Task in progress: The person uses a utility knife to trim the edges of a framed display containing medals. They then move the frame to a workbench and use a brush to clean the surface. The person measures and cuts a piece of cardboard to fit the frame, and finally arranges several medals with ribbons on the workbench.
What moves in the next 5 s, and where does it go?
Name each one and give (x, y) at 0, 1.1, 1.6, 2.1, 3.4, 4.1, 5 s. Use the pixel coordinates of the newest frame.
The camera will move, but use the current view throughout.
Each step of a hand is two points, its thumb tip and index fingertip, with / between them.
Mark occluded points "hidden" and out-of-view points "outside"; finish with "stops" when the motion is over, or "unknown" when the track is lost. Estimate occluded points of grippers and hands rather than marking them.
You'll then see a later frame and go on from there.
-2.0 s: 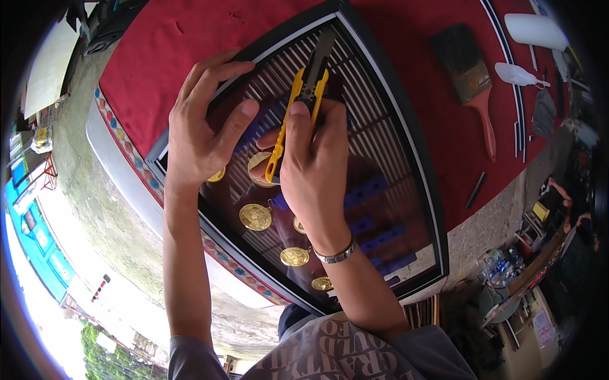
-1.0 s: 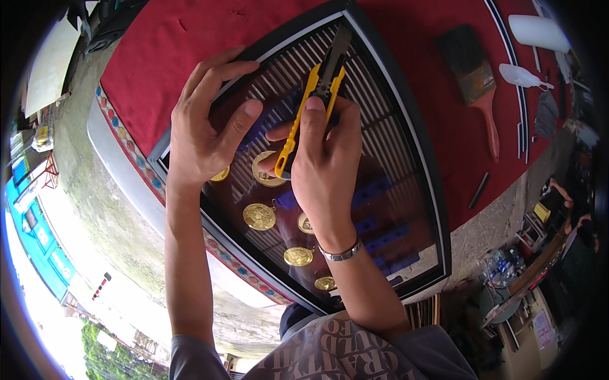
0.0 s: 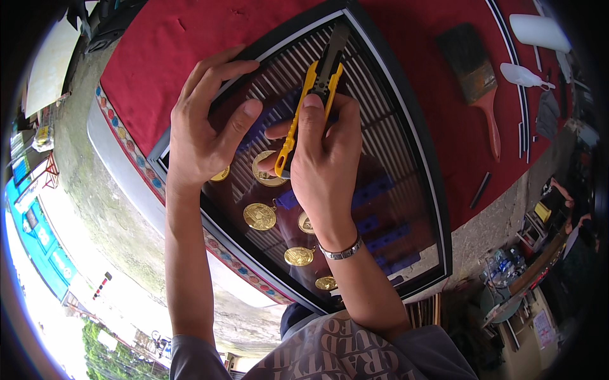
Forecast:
black framed medal display: hidden (313, 180) (313, 181) hidden (313, 182) (315, 180) (329, 177)
yellow utility knife: (314, 99) (316, 99) (318, 99) (316, 100) (314, 118) (486, 157) (402, 0)
right hand: (306, 96)/(308, 104) (310, 96)/(311, 105) (309, 98)/(310, 106) (308, 96)/(309, 105) (308, 124)/(310, 126) (488, 172)/(490, 142) (455, 34)/(471, 29)

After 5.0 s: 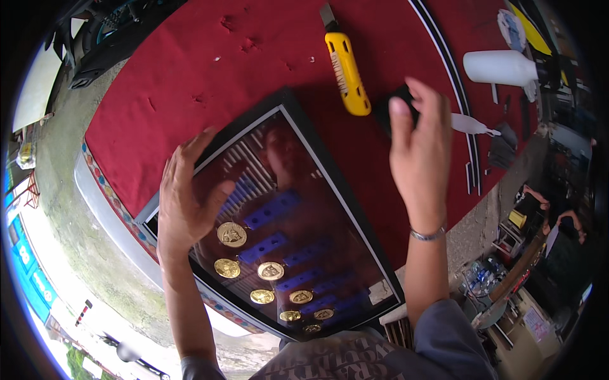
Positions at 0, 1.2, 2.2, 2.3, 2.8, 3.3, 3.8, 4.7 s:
black framed medal display: (278, 239) (261, 253) (260, 250) (262, 250) (262, 250) (261, 264) (263, 261) (266, 243)
yellow utility knife: (346, 65) (346, 65) (346, 65) (346, 65) (346, 65) (346, 65) (346, 65) (373, 75)
paintbrush with red handle: (392, 112) (250, 235) (295, 188) (288, 191) (301, 224) (294, 185) (405, 95) (397, 90)
left hand: (231, 178)/(209, 134) (187, 164)/(186, 143) (186, 165)/(187, 145) (187, 165)/(187, 145) (196, 166)/(188, 148) (195, 165)/(191, 145) (251, 181)/(244, 143) (161, 193)/(153, 188)
right hand: (390, 108)/(412, 95) (294, 281)/(292, 264) (335, 216)/(302, 212) (320, 223)/(292, 221) (349, 268)/(345, 229) (356, 230)/(335, 184) (414, 142)/(427, 110) (364, 86)/(374, 68)

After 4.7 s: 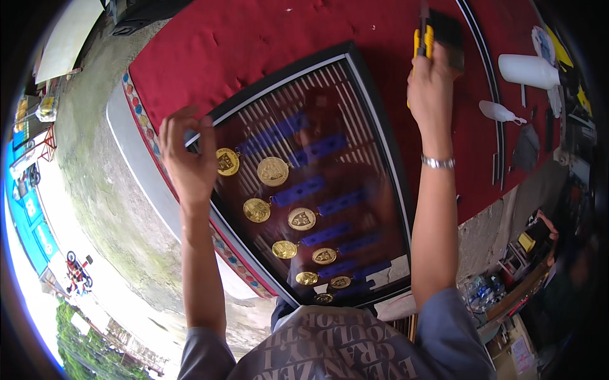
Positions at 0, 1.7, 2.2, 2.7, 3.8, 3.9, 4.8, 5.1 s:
black framed medal display: (303, 188) (298, 186) (297, 187) hidden (298, 188) (299, 188) (302, 189) (320, 195)
yellow utility knife: (422, 47) (320, 125) (321, 119) (321, 125) (322, 120) (321, 122) (426, 117) (424, 136)
left hand: (206, 120)/(198, 114) (174, 147)/(179, 129) (174, 147)/(179, 129) unknown
right hand: (415, 55)/(423, 44) (324, 122)/(335, 103) (324, 118)/(336, 100) (322, 123)/(335, 105) (323, 118)/(336, 100) (322, 120)/(335, 102) (425, 126)/(444, 107) (444, 81)/(464, 75)

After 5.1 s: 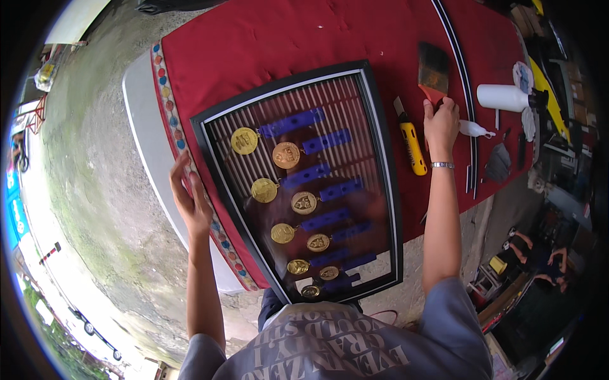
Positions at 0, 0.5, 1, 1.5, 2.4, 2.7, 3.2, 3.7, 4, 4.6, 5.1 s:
black framed medal display: (303, 185) (303, 185) (303, 185) (303, 185) (321, 192) (321, 192) (312, 208) (329, 255) (333, 265) (335, 276) (305, 271)
paintbrush with red handle: (434, 85) (366, 116) (353, 112) (361, 109) (432, 309) (460, 195) (458, 172) stops
left hand: (192, 174)/(186, 156) (266, 293)/(273, 290) (269, 305)/(276, 301) (279, 303)/(286, 300) (285, 275)/(302, 272) (279, 282)/(296, 270) (296, 292)/(308, 273) (290, 331)/(302, 308) (291, 346)/(308, 324) (294, 350)/(309, 327) outside
right hand: (428, 102)/(446, 98) (385, 136)/(382, 118) (380, 121)/(380, 116) (385, 120)/(382, 109) (445, 292)/(451, 286) (461, 198)/(469, 188) (439, 201)/(443, 190) (410, 269)/(394, 280) (424, 264)/(408, 268) (422, 296)/(421, 263) (438, 265)/(464, 238)

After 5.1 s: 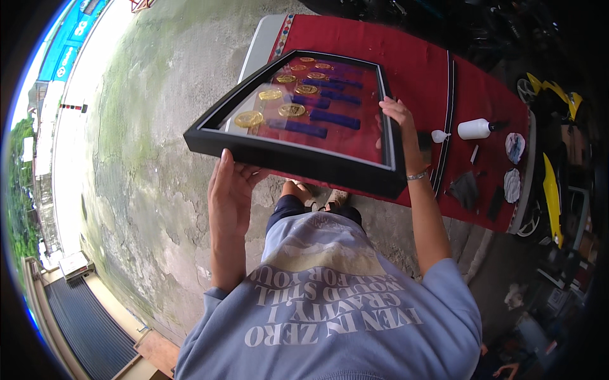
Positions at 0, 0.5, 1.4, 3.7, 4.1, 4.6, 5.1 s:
black framed medal display: (309, 95) (348, 17) (317, 100) (338, 52) (327, 36) (279, 87) (278, 111)
left hand: (224, 152)/(247, 144) (249, 9)/(257, 3) (276, 83)/(276, 100) (259, 65)/(282, 69) (245, 108)/(279, 95) (261, 153)/(276, 144) (269, 183)/(283, 175)
right hand: (372, 135)/(384, 107) (422, 28)/(414, 18) (376, 103)/(367, 124) outside/(411, 17) outside outside (234, 38)/(262, 39)

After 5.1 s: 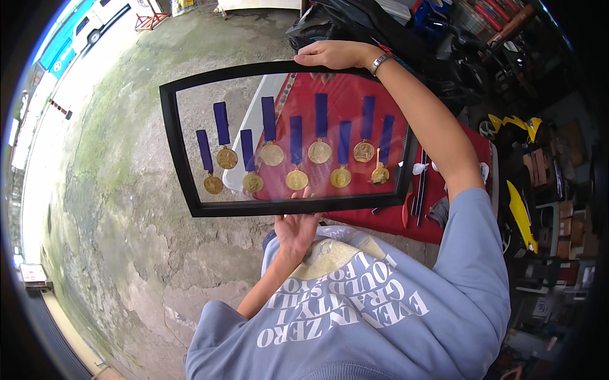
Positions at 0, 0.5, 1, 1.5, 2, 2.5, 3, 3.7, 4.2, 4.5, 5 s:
black framed medal display: (293, 138) (315, 135) (316, 121) (310, 108) (328, 107) (333, 116) (333, 115) (341, 112) (338, 115) (335, 121) (329, 120)
left hand: (281, 202)/(296, 194) (261, 204)/(293, 191) (250, 175)/(274, 166) (233, 124)/(260, 132) (248, 118)/(265, 124) (252, 118)/(269, 124) (255, 117)/(270, 123) (258, 111)/(273, 119) (253, 112)/(267, 119) (249, 114)/(267, 121) (243, 119)/(264, 123)
right hand: (294, 61)/(306, 70) (343, 64)/(343, 64) (356, 58)/(361, 74) (398, 79)/(385, 95) (402, 139)/(374, 144) (401, 162)/(375, 155) (361, 117)/(338, 137) (350, 149)/(339, 161) (342, 149)/(343, 164) (426, 111)/(389, 126) (409, 117)/(385, 131)

